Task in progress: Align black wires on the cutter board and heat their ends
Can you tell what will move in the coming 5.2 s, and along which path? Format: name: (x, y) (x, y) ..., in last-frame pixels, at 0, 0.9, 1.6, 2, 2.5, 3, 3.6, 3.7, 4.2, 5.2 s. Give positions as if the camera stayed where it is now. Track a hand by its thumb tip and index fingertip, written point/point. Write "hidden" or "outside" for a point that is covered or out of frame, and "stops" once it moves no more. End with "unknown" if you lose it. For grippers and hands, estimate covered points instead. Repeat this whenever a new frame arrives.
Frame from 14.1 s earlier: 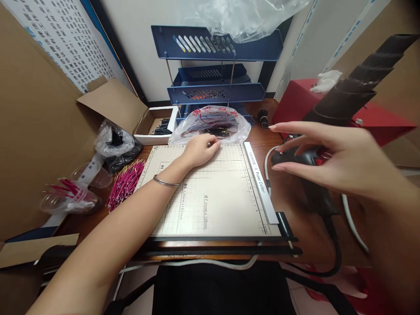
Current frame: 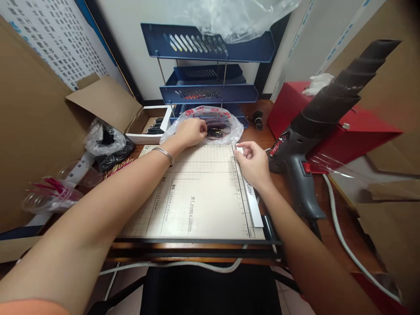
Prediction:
bunch of short black wires: hidden (214, 130) (223, 168) (223, 172) (227, 172) (227, 173) (229, 174) (229, 174) (231, 175) (232, 177)
left hand: (205, 134)/(206, 133) (209, 132)/(208, 132) (215, 167)/(215, 169) (221, 172)/(218, 171) (225, 170)/(220, 171) (223, 171)/(222, 172) (228, 174)/(224, 171) (229, 174)/(224, 171) (228, 175)/(225, 171) (227, 173)/(227, 177)
right hand: (235, 150)/(236, 146) (237, 146)/(239, 150) (237, 152)/(240, 146) (232, 169)/(231, 142) (231, 171)/(229, 143) (233, 173)/(228, 142) (234, 173)/(228, 143) (234, 172)/(228, 144) (238, 175)/(230, 143) (237, 178)/(228, 144)

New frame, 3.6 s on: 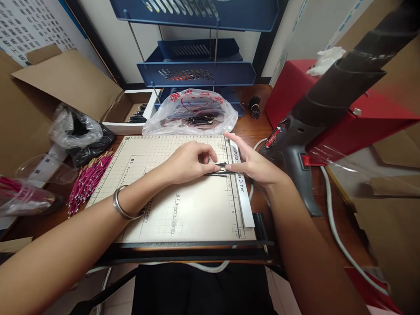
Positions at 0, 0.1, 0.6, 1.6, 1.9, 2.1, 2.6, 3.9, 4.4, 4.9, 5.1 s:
left hand: (219, 169)/(214, 166) (220, 169)/(215, 166) (219, 170)/(215, 166) (217, 168)/(218, 172) (220, 168)/(219, 171) (221, 168)/(220, 171) (219, 169)/(219, 171) (222, 168)/(221, 171) (213, 158)/(213, 161) stops
right hand: (225, 168)/(220, 134) (225, 167)/(220, 135) (229, 171)/(222, 133) (228, 174)/(220, 135) (228, 173)/(219, 135) (229, 171)/(219, 137) (230, 172)/(219, 137) (228, 169)/(220, 137) (222, 162)/(223, 136) (226, 160)/(223, 135) (226, 157)/(222, 146)

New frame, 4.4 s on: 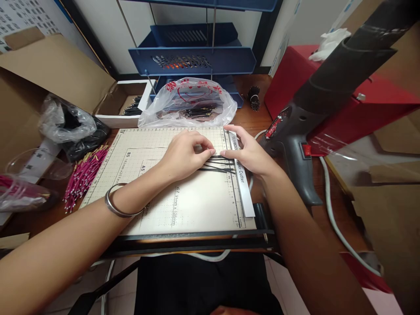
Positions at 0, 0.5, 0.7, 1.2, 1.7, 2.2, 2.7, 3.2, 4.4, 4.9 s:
right hand: (221, 154)/(221, 128) (225, 151)/(221, 127) (225, 148)/(220, 138) (225, 153)/(224, 155) (217, 148)/(217, 148) (217, 147)/(215, 149) (218, 146)/(214, 148) (217, 147)/(211, 149) (219, 145)/(212, 144) (219, 146)/(213, 146)

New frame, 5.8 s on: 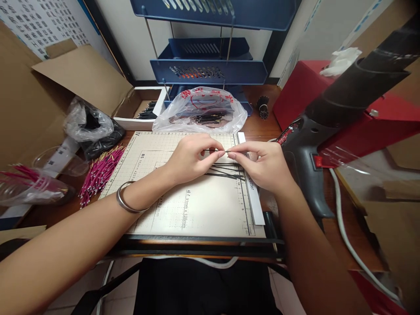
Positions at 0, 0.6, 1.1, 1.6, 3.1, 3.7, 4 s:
left hand: (223, 153)/(221, 155) (222, 156)/(218, 158) (225, 168)/(226, 170) (227, 175)/(224, 178) (226, 161)/(225, 165) (224, 156)/(224, 160) (223, 154)/(223, 150)
right hand: (230, 153)/(224, 155) (236, 160)/(233, 161) (239, 160)/(238, 163) (240, 161)/(237, 163) (231, 163)/(231, 160) (233, 158)/(231, 160) (237, 155)/(235, 158)

